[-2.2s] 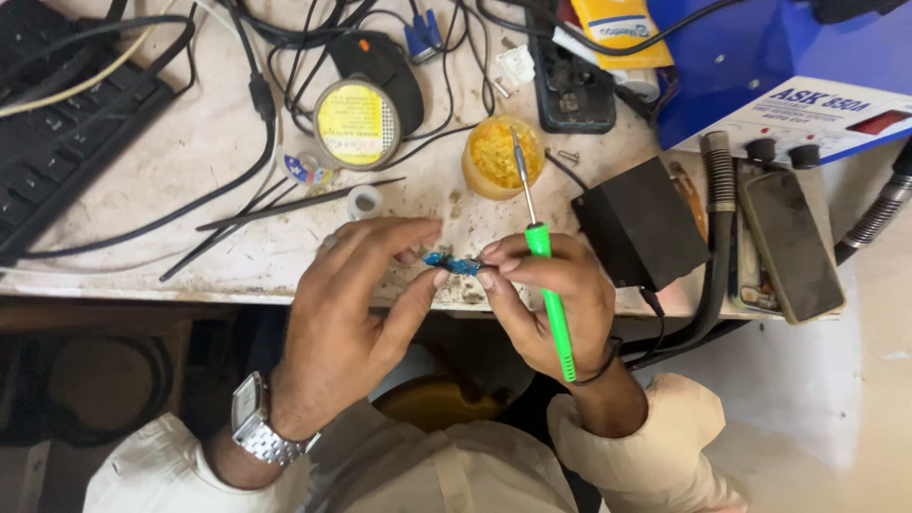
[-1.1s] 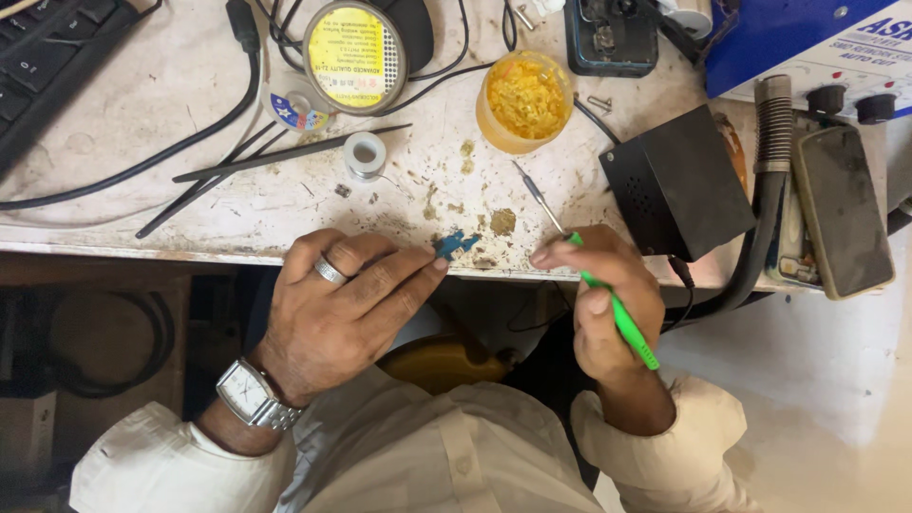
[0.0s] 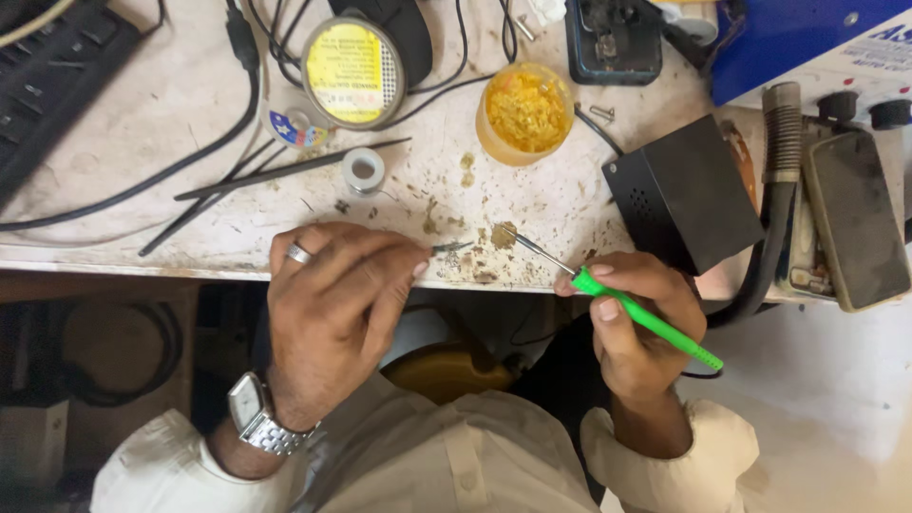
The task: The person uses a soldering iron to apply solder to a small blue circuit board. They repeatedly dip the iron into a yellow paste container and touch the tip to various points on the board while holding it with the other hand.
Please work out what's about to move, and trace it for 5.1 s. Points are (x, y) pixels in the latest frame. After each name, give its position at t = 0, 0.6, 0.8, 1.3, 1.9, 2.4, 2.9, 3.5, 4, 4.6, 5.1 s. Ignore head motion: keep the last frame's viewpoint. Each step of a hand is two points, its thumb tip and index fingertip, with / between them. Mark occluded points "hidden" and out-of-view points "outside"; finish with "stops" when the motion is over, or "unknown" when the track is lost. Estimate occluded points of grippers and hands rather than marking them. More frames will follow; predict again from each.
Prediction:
green soldering iron: (616, 299) (615, 289) (615, 286) (610, 287) (600, 278) stops
left hand: (413, 268)/(420, 252) (420, 248)/(423, 233) (443, 281)/(441, 256) (451, 284)/(442, 259) (447, 283)/(448, 260) (450, 289)/(451, 259) stops
right hand: (600, 297)/(599, 280) (601, 288)/(604, 266) (582, 284)/(603, 262) (573, 289)/(594, 264) (549, 265)/(556, 250) (550, 274)/(555, 256) stops

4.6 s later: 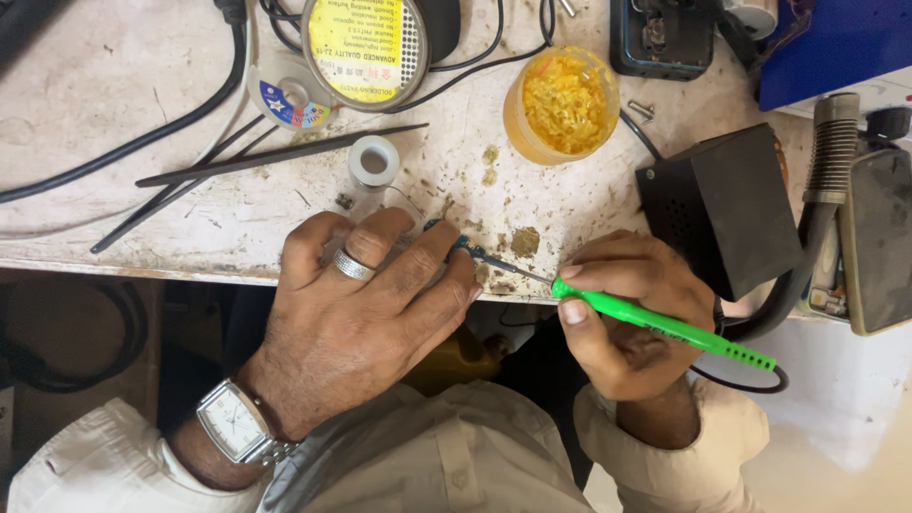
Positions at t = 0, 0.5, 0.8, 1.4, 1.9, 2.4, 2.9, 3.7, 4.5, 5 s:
green soldering iron: (621, 309) (625, 303) (622, 307) (617, 297) (614, 298) (613, 298) (625, 287) (621, 287) (618, 298) (619, 291)
right hand: (565, 293)/(576, 274) (571, 289)/(582, 271) (569, 290)/(581, 272) (562, 278)/(571, 259) (560, 281)/(569, 259) (560, 279)/(568, 261) (573, 276)/(581, 256) (567, 276)/(571, 256) (567, 281)/(568, 264) (567, 277)/(575, 256)

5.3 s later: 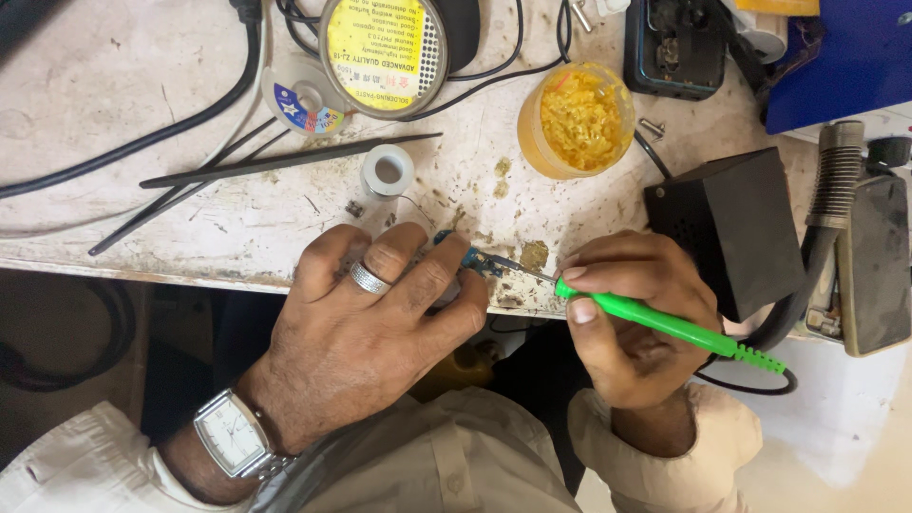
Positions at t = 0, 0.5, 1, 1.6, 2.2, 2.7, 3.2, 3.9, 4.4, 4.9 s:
green soldering iron: (627, 309) (631, 306) (634, 293) (634, 295) (636, 296) (649, 269) (434, 155) (615, 174) (632, 278) (621, 276)
small white spool of solder wire: (386, 171) (386, 171) (386, 171) (386, 171) (386, 171) (386, 171) (385, 170) (480, 141) stops
right hand: (573, 294)/(581, 274) (580, 288)/(586, 271) (581, 281)/(586, 271) (579, 283)/(584, 272) (585, 282)/(589, 271) (596, 252)/(601, 238) (400, 204)/(385, 149) (586, 191)/(572, 107) (592, 265)/(603, 246) (579, 262)/(588, 241)

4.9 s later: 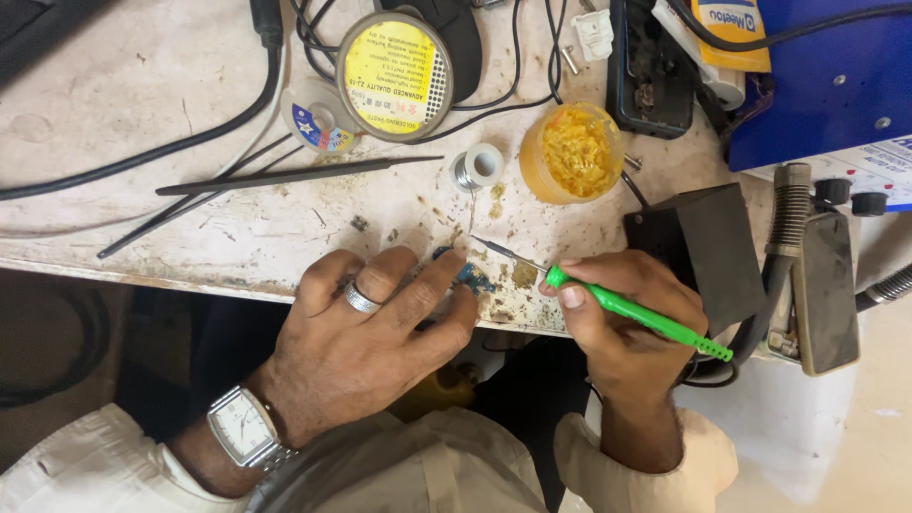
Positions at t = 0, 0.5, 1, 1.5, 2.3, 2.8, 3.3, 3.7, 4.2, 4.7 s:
right hand: (564, 283)/(572, 263) (568, 283)/(574, 266) (561, 279)/(567, 262) (585, 291)/(590, 277) (573, 297)/(577, 283) (578, 291)/(580, 286) (584, 285)/(582, 282) (586, 285)/(582, 282) (582, 286)/(583, 275) (587, 281)/(583, 278)

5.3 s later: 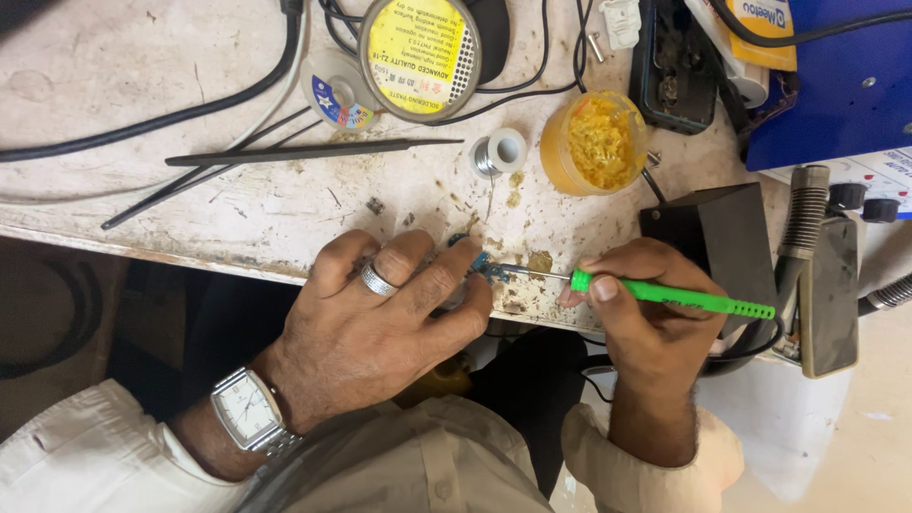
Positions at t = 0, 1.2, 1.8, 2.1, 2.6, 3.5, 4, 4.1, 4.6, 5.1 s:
green soldering iron: (627, 289) (633, 288) (630, 286) (630, 286) (656, 285) (630, 312) (643, 308) stops
small blue circuit board: (480, 261) (479, 260) (478, 261) (479, 261) (476, 264) (472, 253) (472, 258) (469, 260) (459, 261) (455, 271)
left hand: (467, 314)/(470, 295) (464, 315)/(469, 296) (468, 314)/(469, 295) (465, 316)/(470, 295) (456, 311)/(471, 283) (466, 294)/(472, 261) (463, 282)/(464, 233) (463, 280)/(458, 240) (422, 293)/(445, 282) (411, 308)/(440, 296)
right hand: (599, 276)/(597, 267) (606, 276)/(604, 268) (603, 273)/(598, 270) (605, 275)/(603, 272) (644, 275)/(640, 266) (601, 295)/(601, 286) (624, 294)/(621, 285) (625, 296)/(622, 284) (620, 294)/(625, 277) (620, 299)/(634, 278)

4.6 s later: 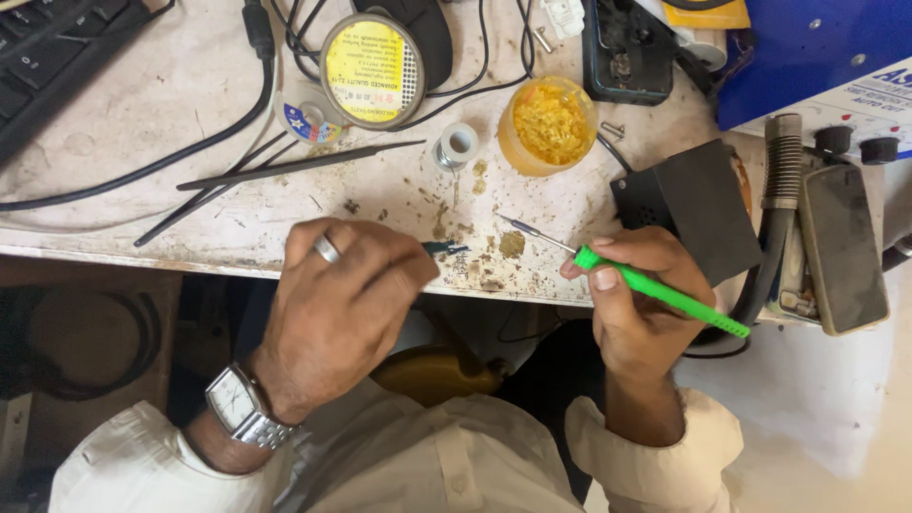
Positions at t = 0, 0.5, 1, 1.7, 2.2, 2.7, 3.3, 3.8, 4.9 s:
green soldering iron: (623, 274) (622, 269) (563, 258) (509, 249) (487, 245) (487, 235) (566, 222) (556, 220) (603, 213)
small blue circuit board: (440, 249) (438, 259) (439, 260) (412, 242) (398, 229) (403, 210) (451, 225) (457, 233) (452, 222)
left hand: (411, 282)/(427, 268) (404, 298)/(425, 282) (412, 281)/(412, 257) (391, 272)/(386, 256) (386, 258)/(388, 223) (389, 243)/(384, 208) (452, 255)/(444, 231) (450, 264)/(442, 235) (444, 252)/(449, 220)
right hand: (601, 265)/(604, 248) (596, 268)/(605, 246) (509, 252)/(535, 256) (473, 253)/(483, 249) (472, 252)/(462, 237) (466, 244)/(464, 231) (493, 239)/(555, 209) (490, 236)/(545, 202) (512, 232)/(594, 204)

